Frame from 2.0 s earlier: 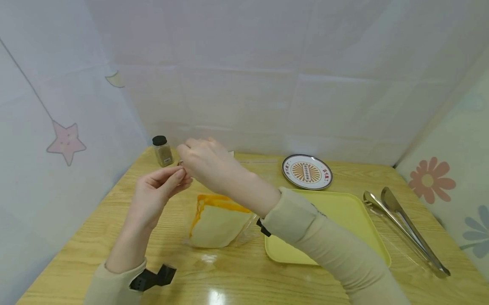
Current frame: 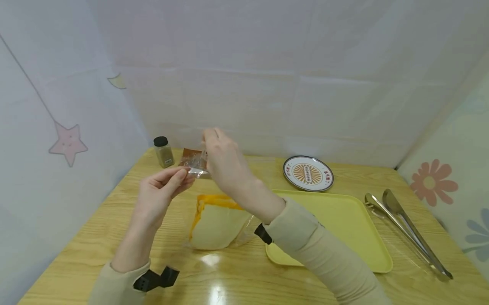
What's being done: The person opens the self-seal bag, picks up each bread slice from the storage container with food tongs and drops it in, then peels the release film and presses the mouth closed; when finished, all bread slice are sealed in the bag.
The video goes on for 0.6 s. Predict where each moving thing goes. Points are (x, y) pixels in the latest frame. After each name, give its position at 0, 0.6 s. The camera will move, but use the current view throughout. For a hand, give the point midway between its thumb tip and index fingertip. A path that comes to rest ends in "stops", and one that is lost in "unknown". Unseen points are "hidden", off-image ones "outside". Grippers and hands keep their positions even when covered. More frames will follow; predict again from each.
thin clear release film strip: (223, 159) (239, 147)
right hand: (199, 147) (246, 136)

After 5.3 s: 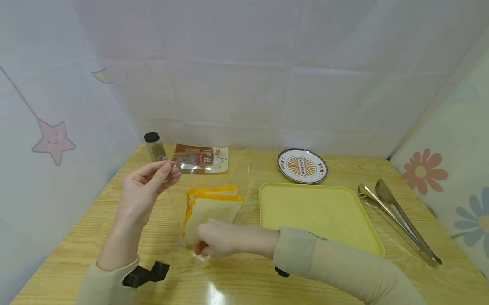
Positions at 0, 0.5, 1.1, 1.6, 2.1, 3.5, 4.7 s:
right hand: (194, 253) (197, 235) (239, 155) (251, 161) (248, 164) (256, 163) (264, 172)

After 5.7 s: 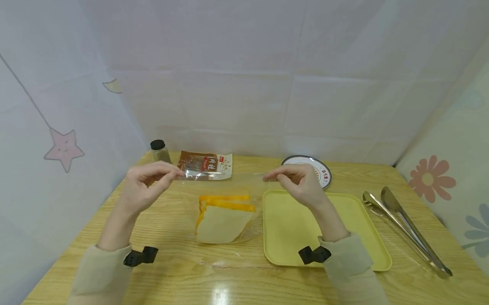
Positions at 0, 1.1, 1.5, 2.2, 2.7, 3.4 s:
right hand: (265, 177) (259, 174) (261, 177) (261, 177) (261, 179) (231, 179)

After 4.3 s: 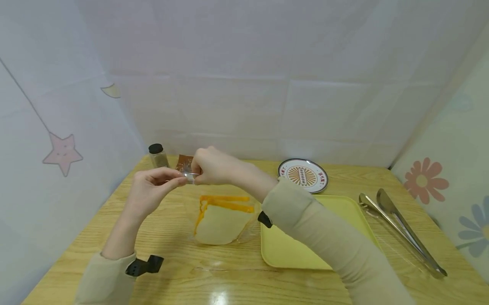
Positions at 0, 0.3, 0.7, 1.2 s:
right hand: (192, 182) (191, 184) (200, 186) (222, 187)

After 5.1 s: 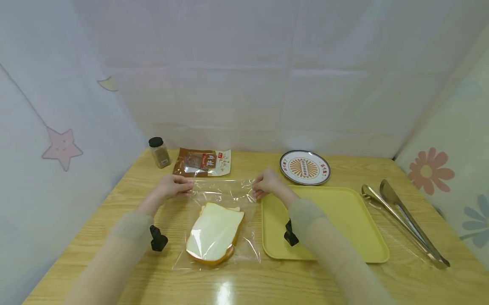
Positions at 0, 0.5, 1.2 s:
left hand: (186, 185) (187, 185) (196, 167)
right hand: (245, 188) (249, 186) (262, 173)

